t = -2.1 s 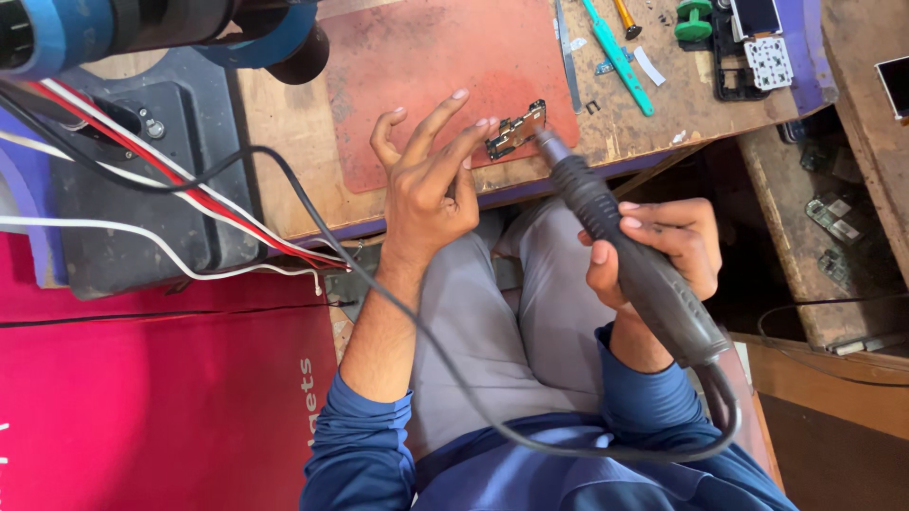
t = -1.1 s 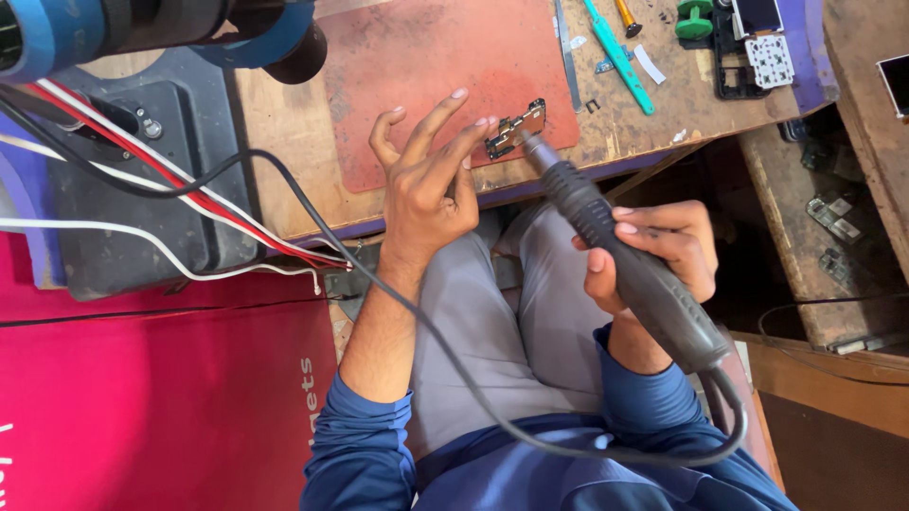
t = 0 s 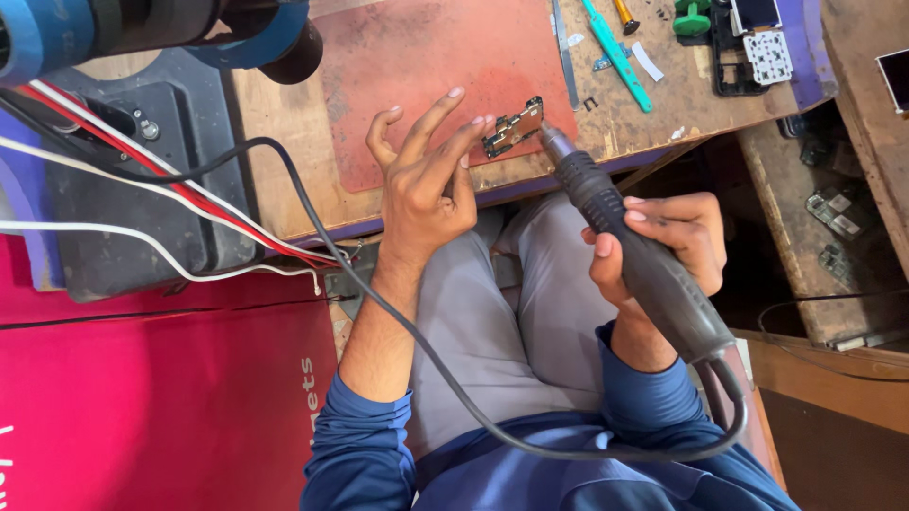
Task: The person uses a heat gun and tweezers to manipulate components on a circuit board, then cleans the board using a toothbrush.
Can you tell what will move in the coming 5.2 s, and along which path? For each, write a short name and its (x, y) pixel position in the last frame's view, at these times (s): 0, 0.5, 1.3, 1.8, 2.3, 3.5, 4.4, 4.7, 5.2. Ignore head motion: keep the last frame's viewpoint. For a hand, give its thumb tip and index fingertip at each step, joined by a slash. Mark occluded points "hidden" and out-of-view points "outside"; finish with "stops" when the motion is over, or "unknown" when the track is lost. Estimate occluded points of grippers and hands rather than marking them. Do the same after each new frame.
black heat gun: (636, 250) (634, 248) (635, 246) (638, 246) (641, 246) (624, 251) (691, 235) (709, 236) (714, 237)
left hand: (460, 152)/(483, 121) (460, 153)/(483, 117) (461, 150)/(482, 119) (460, 149)/(481, 121) (460, 152)/(481, 121) (461, 150)/(482, 119) (538, 187)/(527, 102) (539, 186)/(524, 91) (510, 160)/(483, 118)
right hand: (593, 232)/(633, 222) (589, 229)/(632, 224) (598, 227)/(638, 217) (601, 228)/(641, 216) (605, 232)/(643, 218) (587, 236)/(626, 223) (670, 232)/(711, 216) (687, 234)/(727, 218) (692, 234)/(730, 218)

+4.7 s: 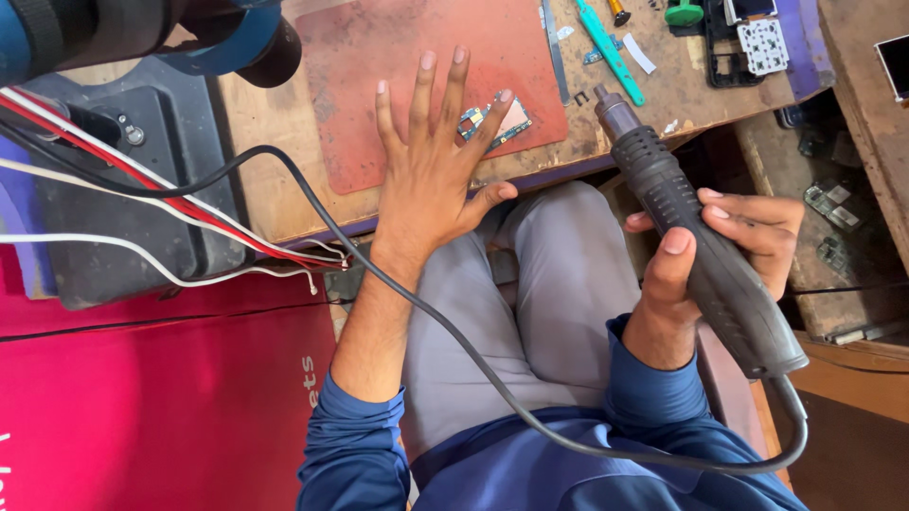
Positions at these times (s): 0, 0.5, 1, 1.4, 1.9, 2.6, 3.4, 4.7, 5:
black heat gun: (696, 237) (700, 238) (671, 240) (635, 241) (634, 239) (651, 239) (715, 224) (711, 225) (694, 224)
small phone circuit board: (498, 121) (504, 123) (476, 112) (481, 109) (487, 120) (486, 123) (487, 111) stops
dark metal tweezers: (554, 45) (554, 45) (554, 45) (554, 45) (554, 45) (554, 45) (555, 36) (479, 20) (398, 112)
left hand: (526, 187)/(509, 90) (497, 160)/(468, 118) (444, 118)/(419, 117) (473, 144)/(445, 107) (472, 159)/(443, 137) (457, 143)/(440, 139) (572, 38)/(538, 16) (469, 30)/(470, 46) (384, 121)/(387, 118)
right hand: (672, 236)/(715, 217) (677, 237)/(717, 218) (644, 235)/(680, 214) (601, 240)/(640, 218) (597, 238)/(641, 213) (618, 238)/(658, 214) (687, 222)/(737, 205) (684, 223)/(733, 210) (669, 226)/(715, 207)

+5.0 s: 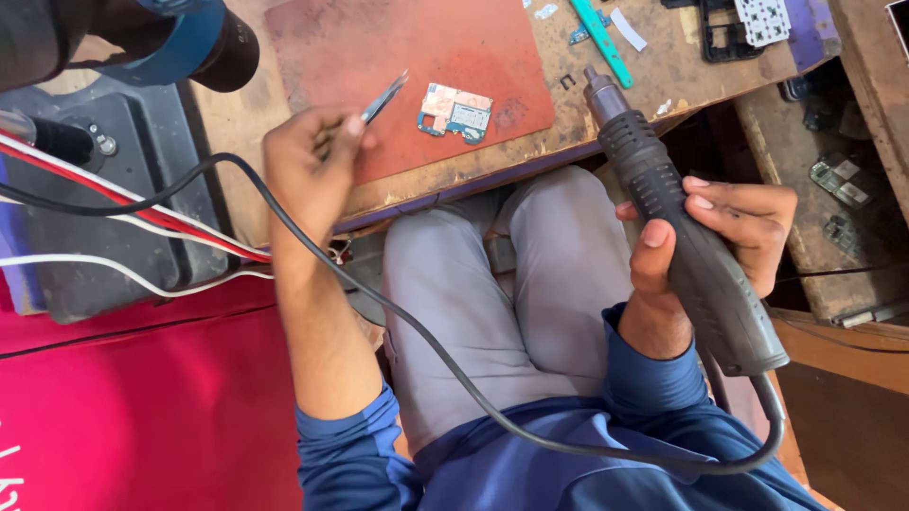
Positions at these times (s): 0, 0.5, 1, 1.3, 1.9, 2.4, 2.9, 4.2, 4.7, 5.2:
black heat gun: (679, 223) (669, 228) (654, 232) (596, 231) (574, 224) (567, 228) (571, 222) (558, 229) (564, 228) (567, 226)
small phone circuit board: (454, 114) (454, 114) (459, 105) (459, 90) (472, 91) (479, 87) (491, 92) (468, 92) stops
dark metal tweezers: (372, 111) (370, 146) (377, 145) (390, 140) (403, 139) (411, 130) (424, 133) (406, 135) stops
left hand: (357, 121)/(361, 117) (366, 150)/(365, 146) (368, 150)/(366, 147) (381, 149)/(375, 149) (393, 150)/(386, 144) (401, 146)/(396, 139) (413, 147)/(408, 140) (397, 148)/(392, 141) stops
right hand: (651, 228)/(702, 203) (642, 227)/(688, 203) (618, 234)/(670, 208) (560, 237)/(605, 212) (549, 251)/(577, 205) (540, 248)/(568, 214) (542, 239)/(570, 211) (527, 245)/(557, 215) (534, 243)/(561, 214) (535, 242)/(565, 211)

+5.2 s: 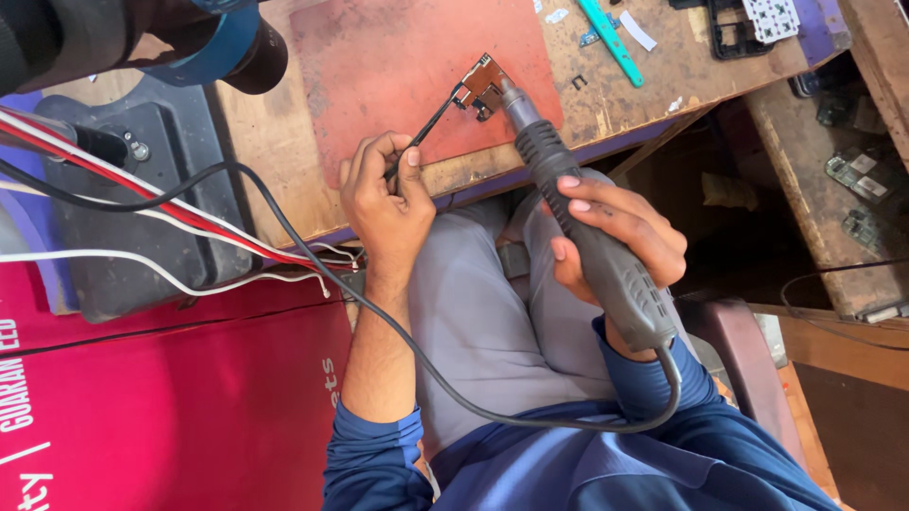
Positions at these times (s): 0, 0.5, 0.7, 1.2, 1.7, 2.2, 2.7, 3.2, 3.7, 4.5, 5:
right hand: (547, 234)/(575, 203) (551, 236)/(574, 210) (551, 233)/(577, 209) (560, 236)/(586, 219) (553, 236)/(575, 223) (550, 236)/(575, 223) (552, 235)/(575, 221) (550, 238)/(572, 222) (553, 236)/(575, 220) (545, 236)/(573, 216) (556, 233)/(587, 216)

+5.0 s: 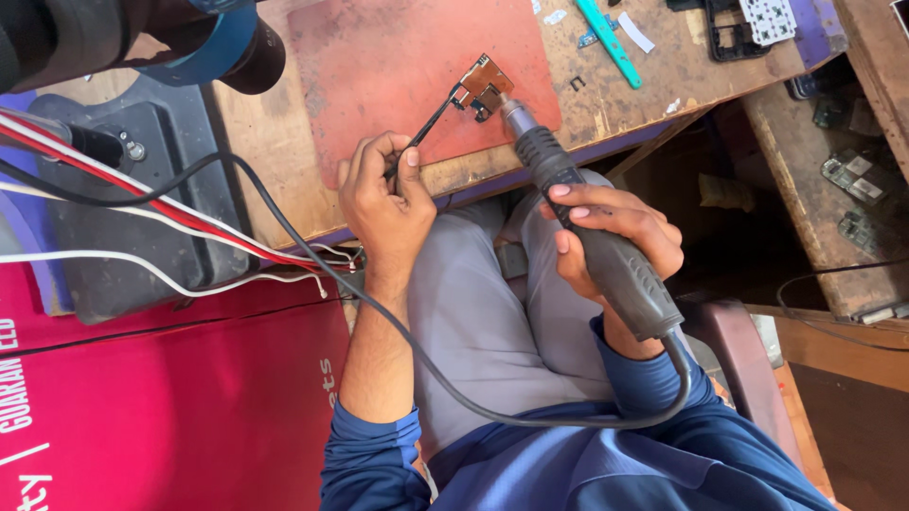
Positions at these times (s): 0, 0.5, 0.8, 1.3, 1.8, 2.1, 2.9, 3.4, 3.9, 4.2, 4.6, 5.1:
black heat gun: (579, 217) (584, 216) (580, 217) (571, 219) (567, 209) (566, 206) (566, 209) (550, 226) (562, 223) (555, 215) (572, 208) (565, 209)
right hand: (554, 232)/(585, 214) (558, 228)/(589, 211) (552, 230)/(583, 213) (550, 262)/(577, 216) (552, 259)/(575, 206) (552, 256)/(573, 203) (550, 260)/(571, 207) (539, 267)/(551, 220) (546, 264)/(560, 213) (541, 262)/(559, 212) (550, 250)/(573, 204) (548, 255)/(569, 204)

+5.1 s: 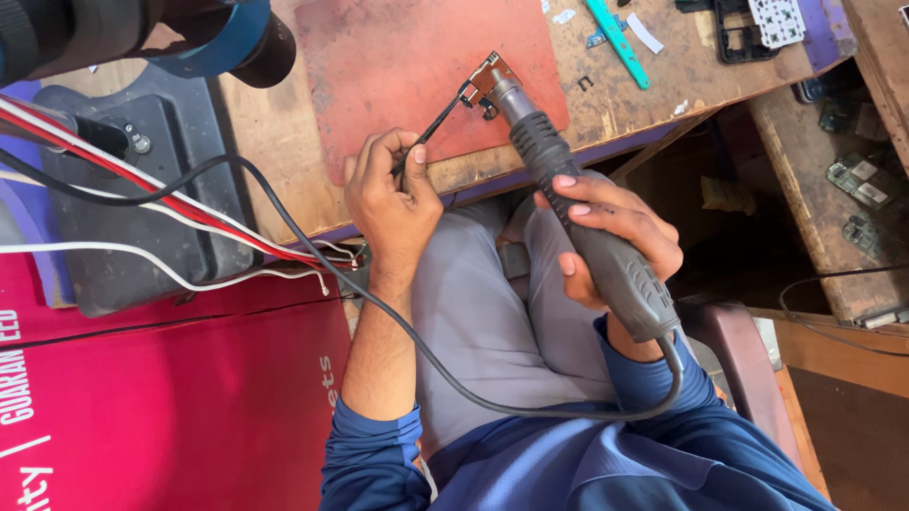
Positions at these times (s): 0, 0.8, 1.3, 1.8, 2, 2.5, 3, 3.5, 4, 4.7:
black heat gun: (575, 209) (582, 217) (588, 212) (593, 214) (593, 215) (589, 226) (572, 233) (579, 226) stops
right hand: (558, 254)/(579, 204) (564, 253)/(584, 207) (569, 252)/(591, 203) (572, 246)/(594, 200) (573, 242)/(593, 201) (565, 249)/(579, 209) (551, 260)/(566, 219) (562, 259)/(582, 213) (557, 260)/(577, 214) (559, 256)/(574, 217)

